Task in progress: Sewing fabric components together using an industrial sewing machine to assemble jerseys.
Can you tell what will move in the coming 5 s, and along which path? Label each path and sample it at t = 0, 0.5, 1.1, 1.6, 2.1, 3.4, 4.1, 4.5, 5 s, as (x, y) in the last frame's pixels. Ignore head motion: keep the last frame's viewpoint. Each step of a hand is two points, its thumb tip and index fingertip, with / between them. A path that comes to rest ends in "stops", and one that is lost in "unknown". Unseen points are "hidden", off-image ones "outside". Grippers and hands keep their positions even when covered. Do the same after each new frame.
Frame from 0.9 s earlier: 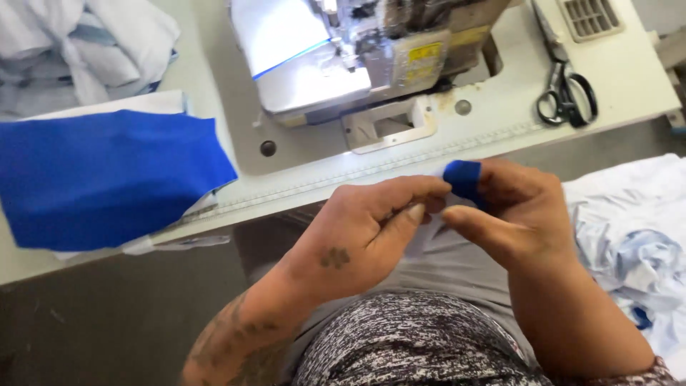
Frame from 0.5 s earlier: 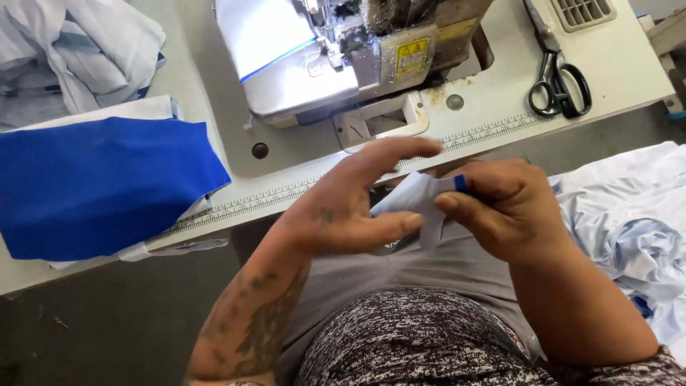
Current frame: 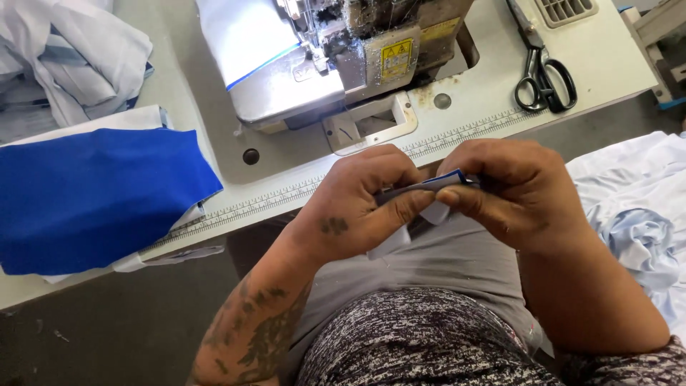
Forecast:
white and blue layered fabric piece: (420, 199) (405, 203) (280, 147) (255, 136) (273, 160) (302, 106) (322, 97) (320, 93) (317, 95)
left hand: (431, 194)/(417, 200) (379, 217)/(370, 216) (164, 151)/(168, 135) (100, 125)/(93, 104) (177, 126)/(174, 127) (279, 97)/(283, 105) (310, 108)/(313, 88) (307, 109)/(319, 88) (314, 117)/(321, 81)
right hand: (436, 196)/(438, 190) (441, 185)/(452, 178) (437, 104)/(445, 90) (448, 79)/(457, 75) (358, 106)/(358, 113) (348, 80)/(342, 83) (348, 85)/(340, 83) (364, 105)/(338, 86) (365, 117)/(336, 82)

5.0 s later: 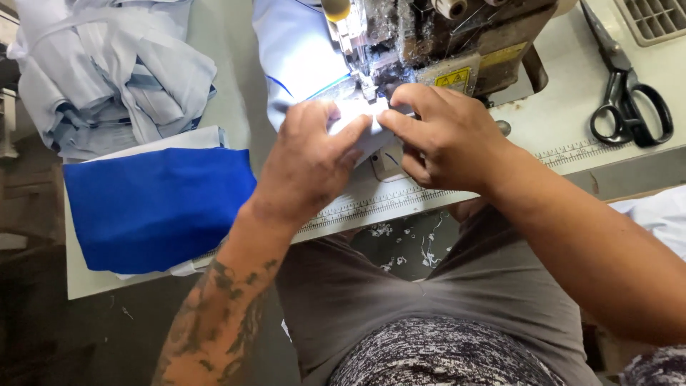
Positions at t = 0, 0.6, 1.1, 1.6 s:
right hand: (413, 149)/(384, 116) (379, 175)/(397, 92) (371, 158)/(405, 99) (387, 158)/(378, 157)

